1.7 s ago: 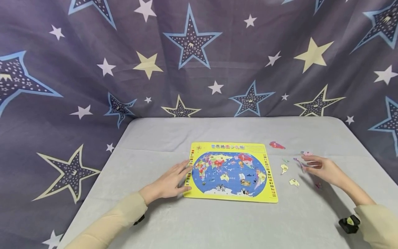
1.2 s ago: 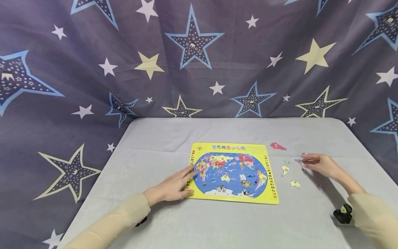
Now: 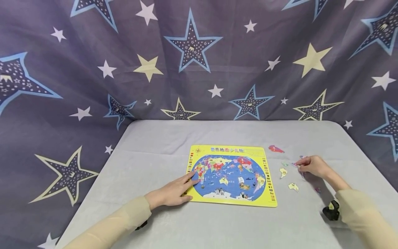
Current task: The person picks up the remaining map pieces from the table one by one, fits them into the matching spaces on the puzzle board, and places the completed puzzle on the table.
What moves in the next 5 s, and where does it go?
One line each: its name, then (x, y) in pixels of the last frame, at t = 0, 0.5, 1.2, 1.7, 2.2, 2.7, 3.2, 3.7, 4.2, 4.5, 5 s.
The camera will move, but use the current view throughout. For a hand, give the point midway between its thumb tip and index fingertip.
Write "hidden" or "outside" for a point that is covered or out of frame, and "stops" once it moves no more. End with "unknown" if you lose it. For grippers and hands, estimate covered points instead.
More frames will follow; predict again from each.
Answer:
long pink-purple map piece: (299, 169) (299, 170) (301, 168) (302, 164) (291, 166) (283, 171) (274, 174) (263, 180) (260, 181) stops
right hand: (292, 167) (292, 167) (293, 162) (293, 159) (286, 163) (279, 164) (270, 168) (260, 172) (255, 175) stops

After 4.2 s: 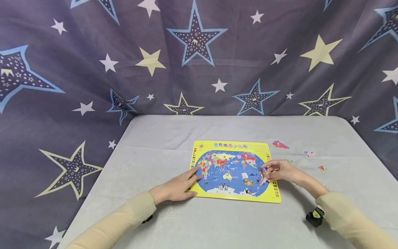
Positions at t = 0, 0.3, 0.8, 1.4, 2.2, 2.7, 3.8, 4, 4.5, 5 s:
right hand: (259, 171) (259, 173) (258, 174) (256, 174) (257, 175) (256, 175) (281, 168) (288, 168) (304, 172) (313, 181)

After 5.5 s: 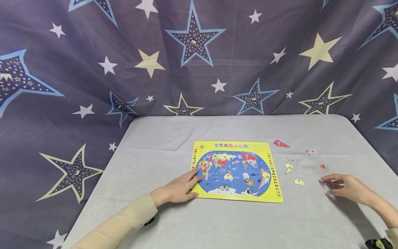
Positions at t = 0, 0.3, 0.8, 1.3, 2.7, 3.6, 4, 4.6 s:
small multicolored map piece: (325, 185) (325, 186) (325, 185) (326, 186) (324, 183) (293, 175) (277, 172) (248, 170)
right hand: (318, 186) (319, 186) (319, 186) (319, 187) (317, 181) (288, 172) (272, 170) (245, 169)

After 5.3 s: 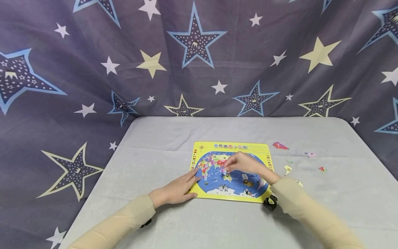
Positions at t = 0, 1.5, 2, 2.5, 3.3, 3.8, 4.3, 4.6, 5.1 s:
small multicolored map piece: (224, 170) (206, 172) stops
right hand: (221, 168) (203, 173) (202, 174) (201, 174) (202, 174) (202, 175) (202, 175) (207, 170) (228, 160)

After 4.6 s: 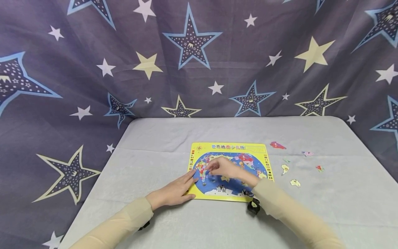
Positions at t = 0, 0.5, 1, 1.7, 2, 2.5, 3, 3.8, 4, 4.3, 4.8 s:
right hand: (204, 171) (226, 160) (247, 150) (265, 144) (267, 142) (270, 143) (273, 145) (273, 145) (273, 145) (276, 144) (275, 141)

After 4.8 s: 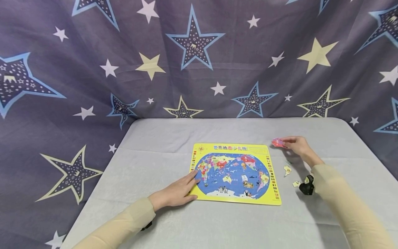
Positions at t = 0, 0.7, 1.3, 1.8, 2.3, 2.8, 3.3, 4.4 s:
large red map piece: (279, 143) (267, 148) (255, 153) (250, 156) (249, 158) stops
right hand: (277, 142) (264, 147) (254, 151) (248, 153) (247, 154) (247, 155) (245, 156) (244, 158)

